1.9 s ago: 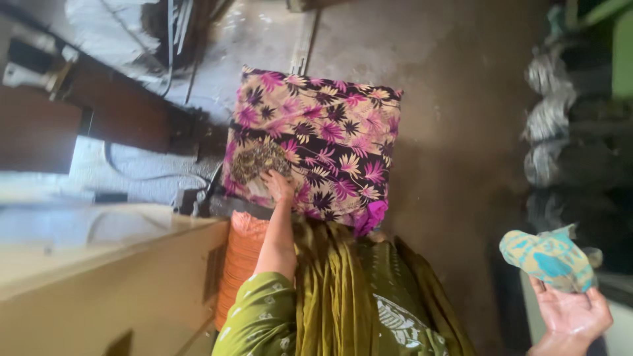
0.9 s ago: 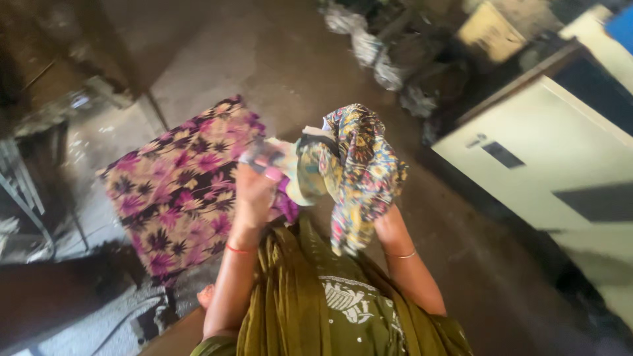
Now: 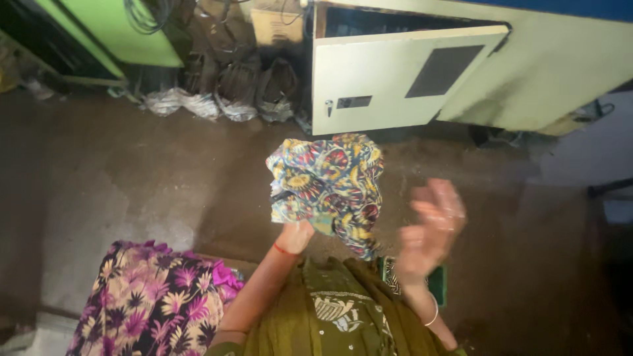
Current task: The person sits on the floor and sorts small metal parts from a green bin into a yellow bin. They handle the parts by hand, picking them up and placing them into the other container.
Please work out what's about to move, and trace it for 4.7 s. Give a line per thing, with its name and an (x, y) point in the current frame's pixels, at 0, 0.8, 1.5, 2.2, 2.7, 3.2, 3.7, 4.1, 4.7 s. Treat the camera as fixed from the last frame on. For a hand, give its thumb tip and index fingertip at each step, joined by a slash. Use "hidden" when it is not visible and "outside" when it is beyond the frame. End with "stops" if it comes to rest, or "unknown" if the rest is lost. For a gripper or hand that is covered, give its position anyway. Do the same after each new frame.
teal and yellow rag: (322, 224) (395, 209) (410, 232) (391, 187) (426, 164) hidden hidden hidden hidden
multicolored patterned rag: (328, 188) (353, 185) (370, 199) (419, 243) (387, 185) (372, 198) (355, 245) (361, 214) (366, 197)
U-shaped metal gauge: hidden (330, 228) (329, 230) (391, 256) (361, 221) (375, 156) (394, 189) hidden hidden
left hand: (312, 187)/(325, 167) (339, 198)/(359, 195) (335, 194)/(364, 188) (397, 239)/(399, 240) (340, 184)/(381, 168) (361, 160)/(394, 153) (373, 167)/(403, 187) (371, 192)/(395, 191) (351, 182)/(357, 179)
right hand: (394, 218)/(409, 190) (351, 217)/(361, 188) (402, 252)/(368, 215) (353, 209)/(358, 179) (385, 204)/(404, 180) (349, 229)/(362, 201) (363, 223)/(375, 217) (382, 213)/(391, 202) (340, 215)/(342, 210)

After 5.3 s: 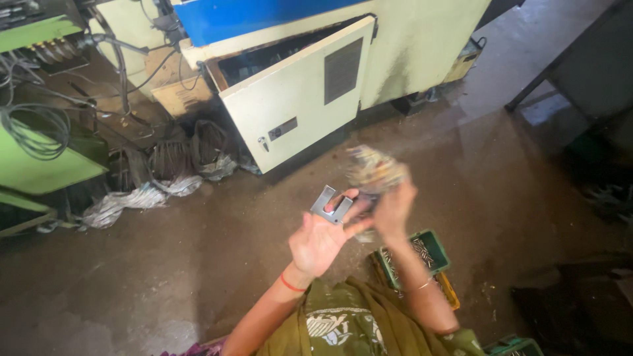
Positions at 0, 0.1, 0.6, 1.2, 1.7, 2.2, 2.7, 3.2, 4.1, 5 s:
multicolored patterned rag: (374, 176) (390, 184) (341, 201) (255, 223) (318, 301) outside (280, 334) (239, 353) hidden hidden
U-shaped metal gauge: (331, 205) (322, 203) (308, 181) hidden hidden hidden hidden hidden hidden (402, 251)
left hand: (307, 213)/(334, 199) (299, 209)/(329, 198) (337, 204)/(335, 175) (233, 213)/(258, 198) (305, 284)/(322, 282) (326, 321)/(336, 318) (250, 318)/(254, 312) (235, 333)/(236, 328) (351, 281)/(350, 287) (401, 247)/(403, 248)
right hand: (383, 186)/(381, 167) (405, 176)/(401, 170) (460, 161)/(395, 127) (370, 256)/(365, 252) (344, 344)/(343, 339) outside (418, 341)/(418, 339) (402, 293)/(400, 286) (422, 280)/(418, 262) (409, 248)/(429, 242)

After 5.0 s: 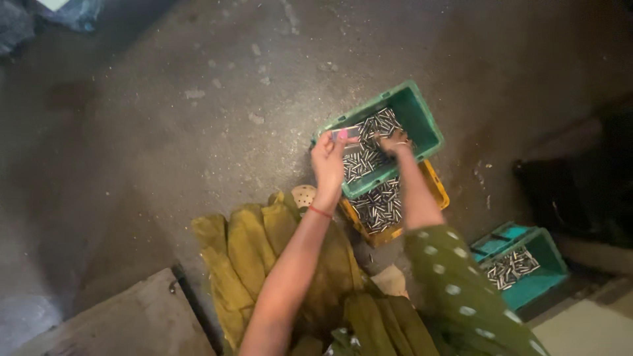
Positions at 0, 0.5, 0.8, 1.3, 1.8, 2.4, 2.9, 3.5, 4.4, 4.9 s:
U-shaped metal gauge: (346, 134) (341, 137) (352, 142) (362, 138) (354, 135) (348, 133) (373, 128) (375, 134) (401, 175) (405, 198)
handful of small metal pins: hidden hidden hidden hidden hidden (385, 130) (369, 161) (379, 176) (393, 197) (397, 222)
single small metal pin: hidden hidden hidden hidden hidden hidden hidden hidden (437, 172) (433, 208)
left hand: (344, 127)/(349, 128) (336, 133)/(331, 136) (353, 138)/(353, 136) (355, 135)/(361, 138) (352, 125)/(358, 129) (336, 120)/(347, 125) (360, 124)/(378, 131) (367, 123)/(379, 125) (393, 157)/(409, 170) (397, 186)/(411, 196)
right hand: (363, 130)/(394, 116) (338, 155)/(334, 140) (335, 164)/(330, 154) (333, 170)/(330, 159) (343, 146)/(341, 139) (398, 104)/(386, 102) (384, 151)/(368, 147) (362, 136)/(360, 125) (446, 160)/(433, 151) (439, 205)/(433, 195)

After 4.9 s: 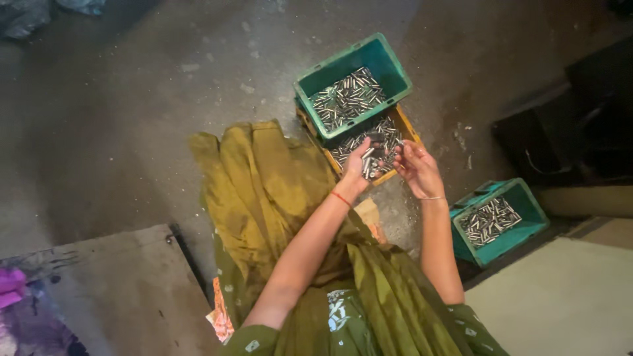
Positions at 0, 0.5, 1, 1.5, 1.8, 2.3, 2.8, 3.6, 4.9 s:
U-shaped metal gauge: (377, 141) (387, 148) (399, 143) (427, 140) (417, 150) (387, 115) outside (488, 216) outside
handful of small metal pins: (371, 165) (377, 168) (389, 162) (380, 164) (371, 162) (303, 112) (153, 86) outside outside
single small metal pin: (401, 145) (404, 142) (407, 140) (452, 142) hidden hidden hidden hidden outside
left hand: (369, 130)/(383, 139) (380, 132)/(389, 136) (393, 133)/(402, 141) (379, 134)/(393, 143) (367, 133)/(381, 143) (294, 76)/(301, 89) (136, 59)/(145, 75) outside outside
right hand: (405, 141)/(400, 134) (403, 136)/(396, 143) (399, 135)/(403, 138) (437, 130)/(429, 129) (423, 146)/(416, 147) (389, 98)/(382, 106) outside (487, 147)/(472, 160) outside

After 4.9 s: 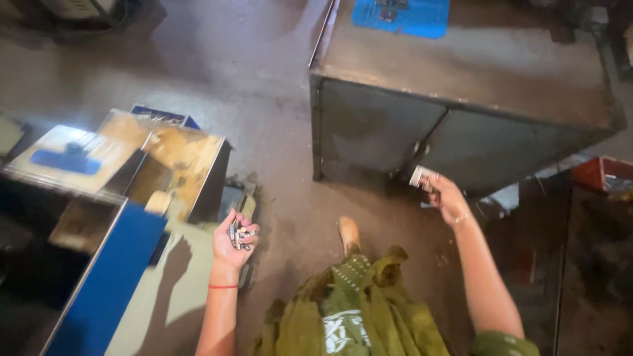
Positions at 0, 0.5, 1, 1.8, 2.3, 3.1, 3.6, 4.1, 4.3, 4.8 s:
U-shaped metal gauge: (423, 178) (409, 32) hidden hidden hidden hidden hidden hidden hidden hidden
metal gauge plate with keyhole slot: (389, 14) (389, 14) (387, 28) (351, 21) (219, 260) outside outside outside outside hidden
handful of small metal pins: (239, 235) (240, 197) (232, 231) (259, 350) outside outside outside outside outside outside
single small metal pin: (428, 205) (396, 38) (396, 38) hidden hidden hidden hidden hidden hidden hidden
left hand: (230, 213)/(235, 221) (221, 180)/(229, 185) (209, 221)/(217, 223) outside/(240, 355) outside outside outside outside outside unknown
right hand: (431, 176)/(424, 178) (407, 26)/(411, 23) (393, 42)/(401, 32) (358, 42)/(363, 39) (231, 246)/(237, 249) outside outside outside outside outside

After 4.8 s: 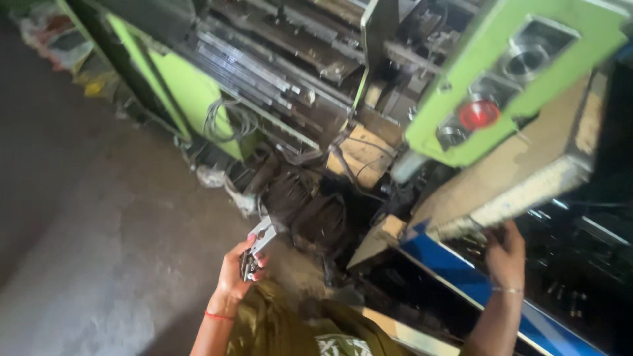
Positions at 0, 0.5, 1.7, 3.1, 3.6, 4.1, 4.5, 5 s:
metal gauge plate with keyhole slot: (262, 234) (300, 178) outside outside outside outside outside outside
handful of small metal pins: (248, 266) (270, 184) outside outside outside outside outside outside
left hand: (250, 237)/(261, 238) (293, 166)/(294, 180) outside outside outside outside outside outside
right hand: (486, 233)/(489, 218) (511, 262)/(531, 258) outside outside outside outside outside outside

